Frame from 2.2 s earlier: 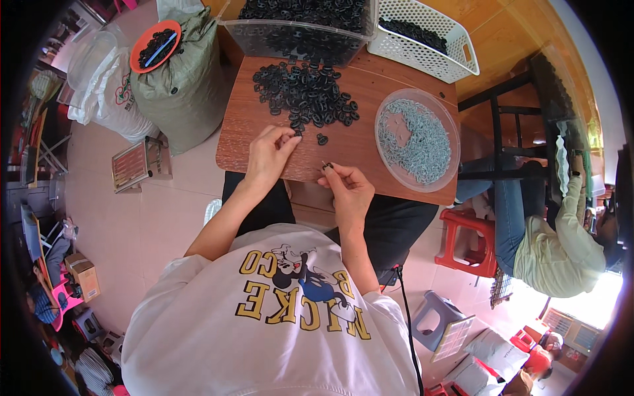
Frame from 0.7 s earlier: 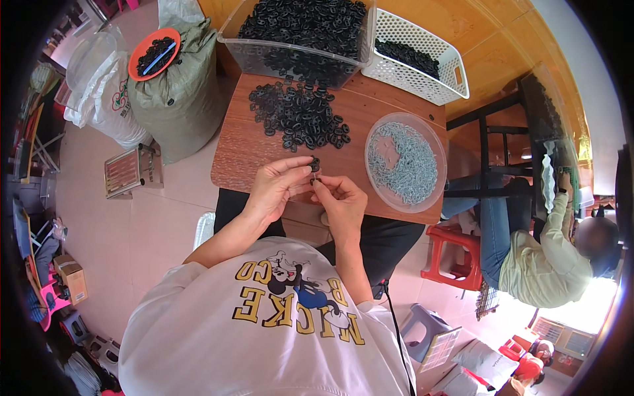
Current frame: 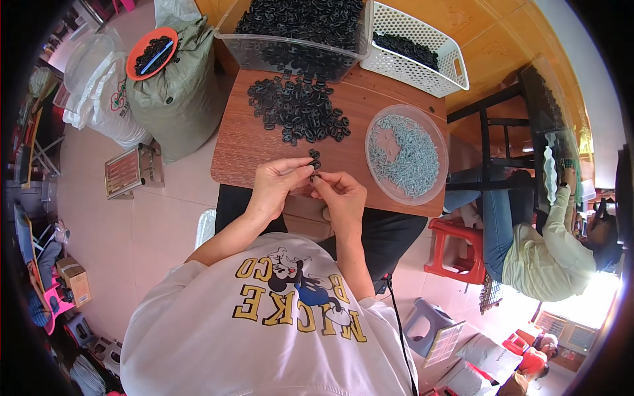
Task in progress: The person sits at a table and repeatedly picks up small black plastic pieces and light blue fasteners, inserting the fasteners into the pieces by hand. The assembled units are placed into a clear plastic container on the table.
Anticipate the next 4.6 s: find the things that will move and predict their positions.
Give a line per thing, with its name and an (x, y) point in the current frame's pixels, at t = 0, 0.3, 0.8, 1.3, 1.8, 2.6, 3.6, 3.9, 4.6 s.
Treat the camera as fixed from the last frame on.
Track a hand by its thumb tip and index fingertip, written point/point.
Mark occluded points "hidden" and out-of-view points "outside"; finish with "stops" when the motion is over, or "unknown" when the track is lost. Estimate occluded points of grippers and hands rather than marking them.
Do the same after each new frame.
black oval plastic piece: (314, 153) (314, 153) (314, 153) (314, 153) (314, 153) (314, 153) (309, 157) (305, 158) (351, 223)
left hand: (308, 169)/(310, 161) (305, 171)/(309, 163) (305, 171)/(309, 165) (306, 179)/(309, 167) (307, 187)/(311, 169) (288, 167)/(287, 146) (304, 168)/(304, 152) (300, 163)/(300, 149) (333, 148)/(335, 138)
right hand: (318, 179)/(318, 177) (317, 181)/(318, 178) (316, 180)/(317, 177) (318, 180)/(320, 166) (315, 184)/(315, 169) (350, 125)/(353, 111) (314, 157)/(316, 154) (310, 160)/(311, 155) (351, 225)/(351, 220)

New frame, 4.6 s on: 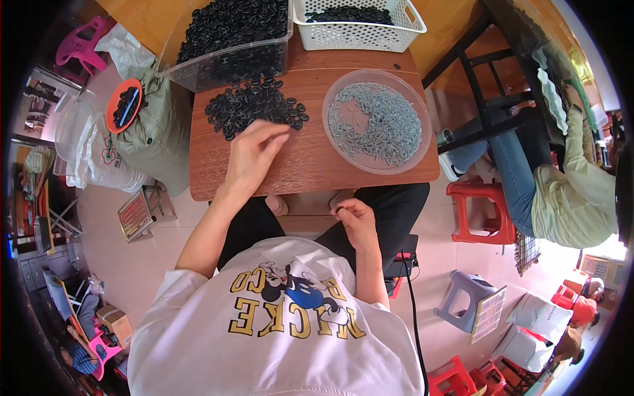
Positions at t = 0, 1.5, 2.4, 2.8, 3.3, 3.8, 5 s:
black oval plastic piece: (339, 209) (337, 199) (340, 199) (326, 205) (315, 201) (299, 202) (270, 173)
small light blue metal fastener: hidden hidden (350, 94) (325, 120) (246, 151) (234, 143) (267, 172)
left hand: (284, 138)/(285, 127) (350, 99)/(351, 96) (347, 100)/(346, 99) (314, 114)/(320, 115) (246, 152)/(248, 153) (232, 149)/(235, 144) (258, 168)/(264, 164)
right hand: (339, 212)/(339, 206) (336, 200)/(335, 196) (339, 201)/(339, 196) (326, 206)/(325, 201) (318, 203)/(316, 197) (304, 204)/(301, 199) (277, 176)/(276, 173)

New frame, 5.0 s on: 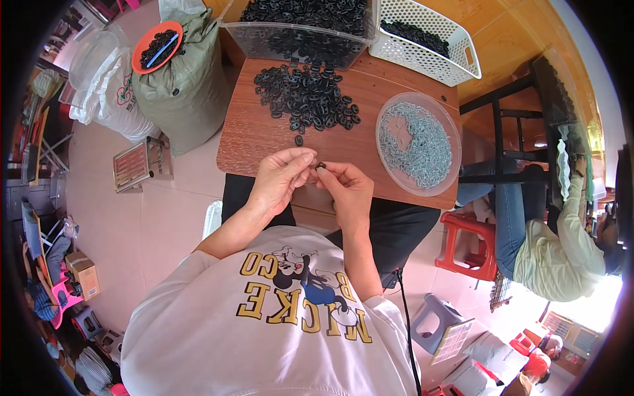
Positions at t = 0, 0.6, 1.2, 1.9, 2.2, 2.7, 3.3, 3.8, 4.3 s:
black oval plastic piece: (299, 141) (299, 141) (299, 141) (299, 141) (299, 141) (299, 141) (297, 139) (305, 154) (317, 159)
small light blue metal fastener: (314, 163) (318, 166) (319, 170) (320, 174) (321, 175) (320, 176) (325, 169) (320, 166) (319, 167)
left hand: (307, 156)/(312, 154) (311, 163)/(316, 160) (312, 167)/(315, 164) (314, 173)/(317, 168) (313, 175)/(317, 172) (314, 175)/(317, 176) (299, 144)/(296, 136) (301, 161)/(303, 151) (307, 161)/(312, 156)

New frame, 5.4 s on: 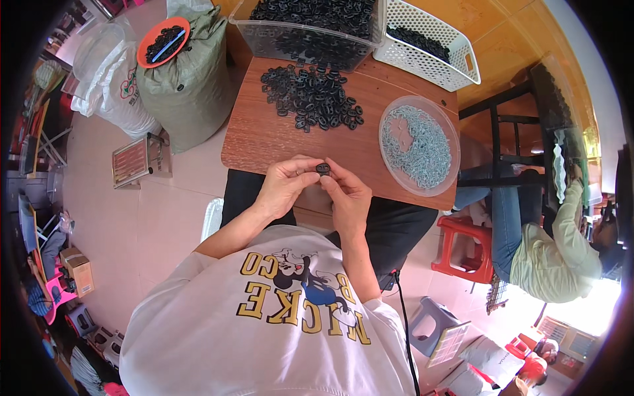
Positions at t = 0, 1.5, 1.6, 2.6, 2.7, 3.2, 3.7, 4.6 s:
black oval plastic piece: hidden (313, 131) (312, 131) (315, 164) stops
left hand: (314, 177)/(320, 163) (267, 145)/(273, 135) (267, 145)/(274, 135) (287, 124)/(287, 119) (287, 125)/(287, 121) (301, 156)/(307, 154) (302, 159)/(303, 154) (304, 164)/(306, 159)
right hand: (324, 179)/(328, 161) (323, 136)/(325, 129) (318, 138)/(320, 131) (319, 170)/(322, 163) (320, 170)/(322, 162) (319, 168)/(318, 157) (318, 169)/(318, 160) (316, 170)/(317, 165)

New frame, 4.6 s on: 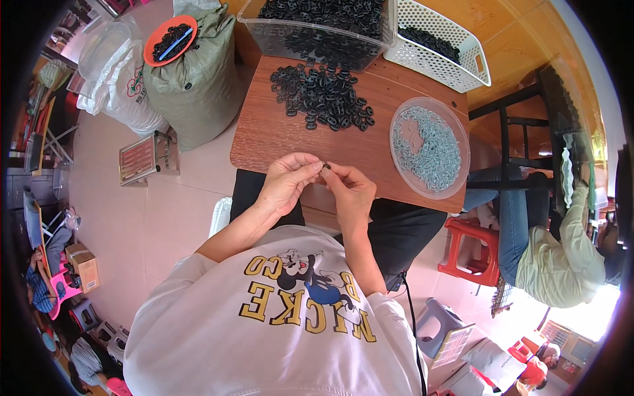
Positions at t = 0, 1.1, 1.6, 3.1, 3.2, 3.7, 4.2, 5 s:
black oval plastic piece: (326, 165) (322, 173) (338, 169) (336, 163) (336, 162) (337, 165) (338, 168) hidden
black oval plastic piece: (311, 126) (311, 126) (311, 125) (337, 158) (337, 159) (337, 163) (339, 167) hidden
left hand: (314, 165)/(316, 160) (312, 173)/(315, 163) (311, 130)/(308, 119) (331, 162)/(337, 151) (330, 161)/(336, 151) (328, 172)/(335, 157) (330, 173)/(339, 162) (283, 148)/(290, 135)
right hand: (326, 172)/(327, 166) (325, 178)/(325, 172) (341, 172)/(341, 167) (339, 167)/(341, 157) (339, 167)/(341, 154) (337, 173)/(341, 155) (338, 175)/(343, 161) (392, 78)/(394, 65)

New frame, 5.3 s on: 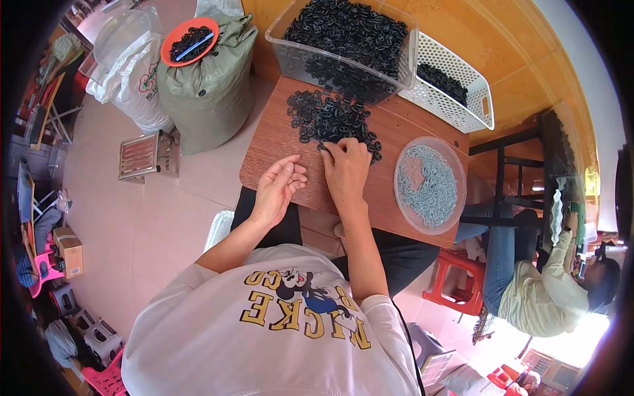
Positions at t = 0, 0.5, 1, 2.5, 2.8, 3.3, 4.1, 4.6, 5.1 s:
black oval plastic piece: hidden hidden hidden (354, 192) (352, 195) (355, 197) (343, 196) stops
left hand: (289, 165)/(298, 157) (290, 165)/(299, 158) (295, 167)/(298, 161) (294, 149)/(295, 144) (297, 150)/(299, 146) (309, 167)/(312, 165) (333, 189)/(335, 186) stops
right hand: (328, 152)/(330, 145) (320, 141)/(319, 130) (323, 145)/(323, 134) (358, 193)/(355, 187) (357, 198)/(353, 190) (355, 200)/(356, 191) (343, 202)/(344, 192) stops

